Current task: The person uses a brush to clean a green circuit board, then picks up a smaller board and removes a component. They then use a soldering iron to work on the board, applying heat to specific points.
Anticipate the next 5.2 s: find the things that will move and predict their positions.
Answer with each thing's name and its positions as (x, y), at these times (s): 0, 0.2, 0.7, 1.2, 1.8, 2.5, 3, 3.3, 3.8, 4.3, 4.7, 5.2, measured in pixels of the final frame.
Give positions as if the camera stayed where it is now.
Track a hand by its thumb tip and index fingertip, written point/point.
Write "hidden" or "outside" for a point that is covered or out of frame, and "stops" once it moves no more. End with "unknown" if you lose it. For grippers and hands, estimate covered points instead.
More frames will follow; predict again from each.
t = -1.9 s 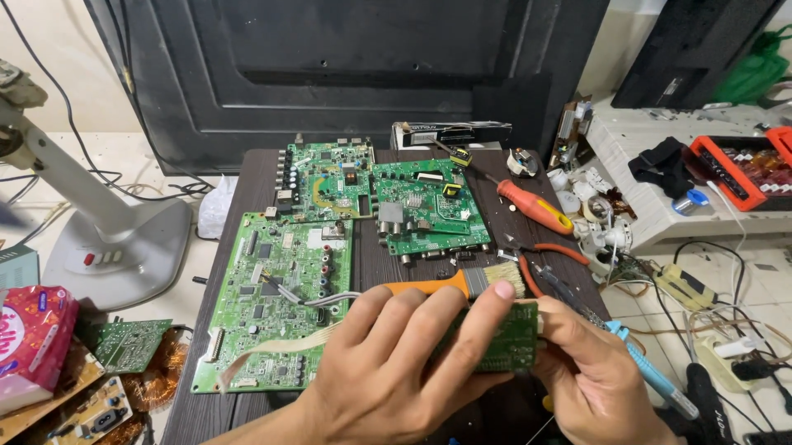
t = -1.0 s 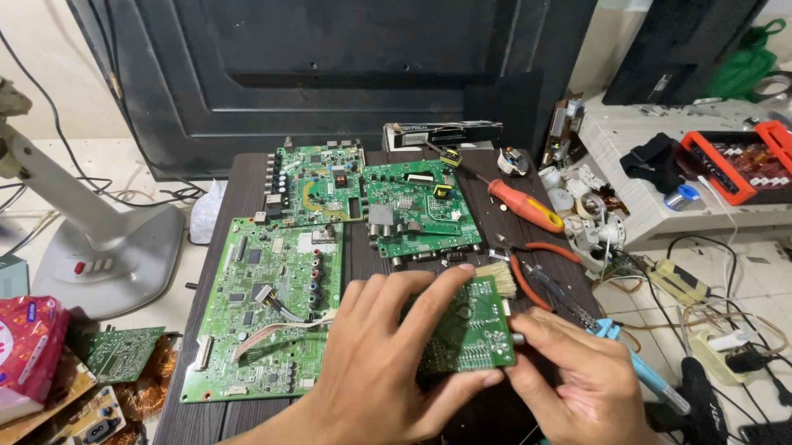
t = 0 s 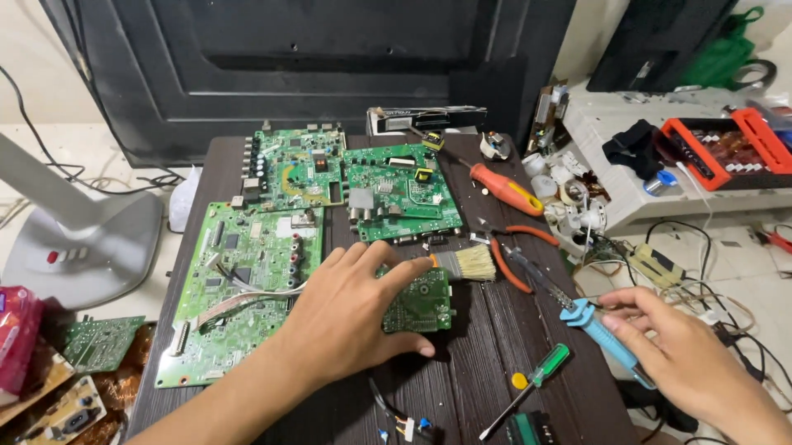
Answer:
blue-handled soldering iron: (579, 315) (579, 313) (595, 344) (564, 333) (557, 327) (558, 331) (559, 330) (558, 331) (558, 332) (560, 329) stops
left hand: (430, 357)/(425, 261) (432, 350)/(427, 261) (414, 343)/(421, 269) stops
right hand: (607, 314)/(599, 307) (601, 328)/(595, 312) (619, 358)/(616, 333) (586, 344)/(587, 325) (580, 339)/(582, 315) stops

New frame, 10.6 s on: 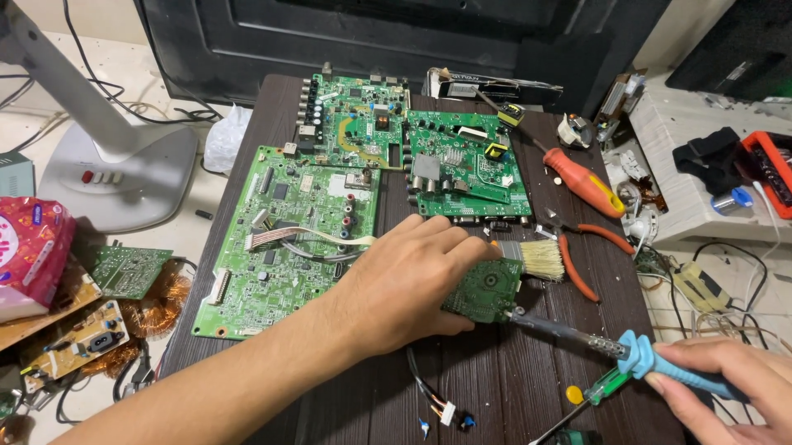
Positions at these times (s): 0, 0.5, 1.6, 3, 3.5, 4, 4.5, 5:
small green circuit board with cables: (478, 290) (478, 291) (483, 289) (481, 289) (483, 284) (503, 266) (557, 255) (588, 270)
blue-handled soldering iron: (635, 355) (635, 355) (641, 358) (640, 353) (639, 345) (636, 326) (626, 329) (707, 347)
small white connector component: hidden hidden hidden hidden hidden hidden (554, 258) (564, 276)
left hand: (463, 335)/(492, 256) (463, 335)/(492, 256) (486, 336)/(454, 278) (485, 334)/(461, 272) (468, 326)/(487, 250) (507, 307)/(491, 223) (514, 290)/(504, 208) (521, 315)/(520, 214)
right hand: (651, 375)/(659, 351) (652, 375)/(659, 353) (655, 380)/(663, 354) (657, 377)/(666, 350) (655, 368)/(663, 342) (655, 348)/(659, 328) (623, 325)/(624, 299) (558, 306)/(558, 284)

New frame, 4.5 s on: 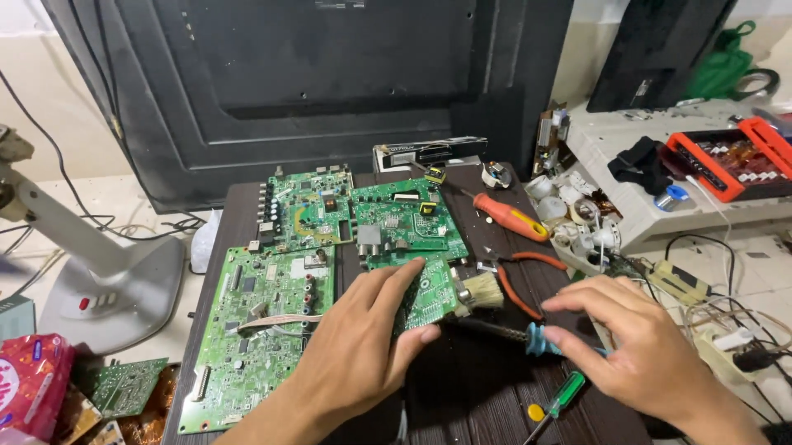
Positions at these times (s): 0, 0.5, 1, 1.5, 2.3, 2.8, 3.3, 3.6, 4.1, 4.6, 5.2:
small green circuit board with cables: (421, 297) (417, 304) (412, 303) (417, 298) (403, 277) (391, 271) stops
blue-handled soldering iron: (537, 340) (537, 342) (537, 342) (537, 342) (537, 342) (537, 342) (537, 342) (537, 342) (607, 344) (609, 347) (583, 363)
small white connector component: (462, 293) (462, 308) (467, 306) (467, 301) (477, 328) (540, 369) (508, 374) (474, 355) (421, 288) (459, 328) (465, 332)
left hand: (432, 328)/(418, 261) (427, 347)/(422, 265) (423, 341)/(418, 264) (428, 327)/(423, 267) (414, 302)/(399, 243) (417, 301)/(369, 232) (497, 403)/(488, 352) (472, 374)/(461, 350) (427, 308)/(416, 280) (447, 339)/(448, 322) (462, 351)/(458, 326)
right hand: (548, 337)/(544, 314) (461, 333)/(461, 315) (461, 326)/(462, 309) (460, 323)/(459, 316) (479, 350)/(476, 330) (531, 384)/(524, 343) (516, 397)/(501, 343) (518, 385)/(516, 307) (628, 368)/(624, 342) (621, 368)/(619, 344) (593, 375)/(589, 347)

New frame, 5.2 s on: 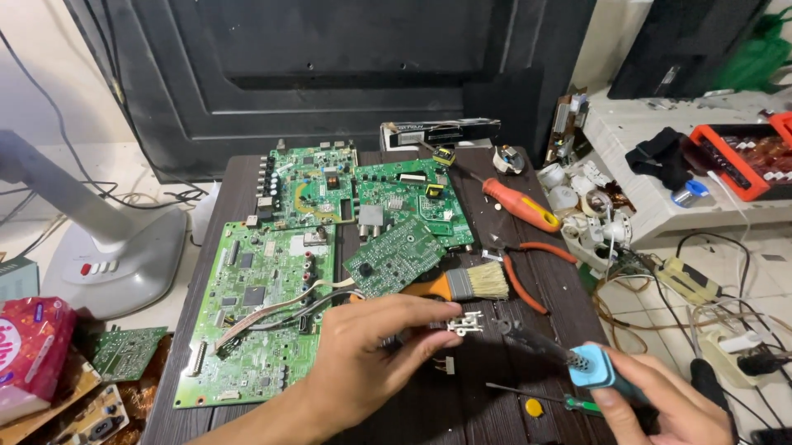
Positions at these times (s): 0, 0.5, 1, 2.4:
left hand: (460, 344)/(456, 317) (449, 328)/(453, 302) (453, 332)/(458, 310) (452, 330)/(458, 311)

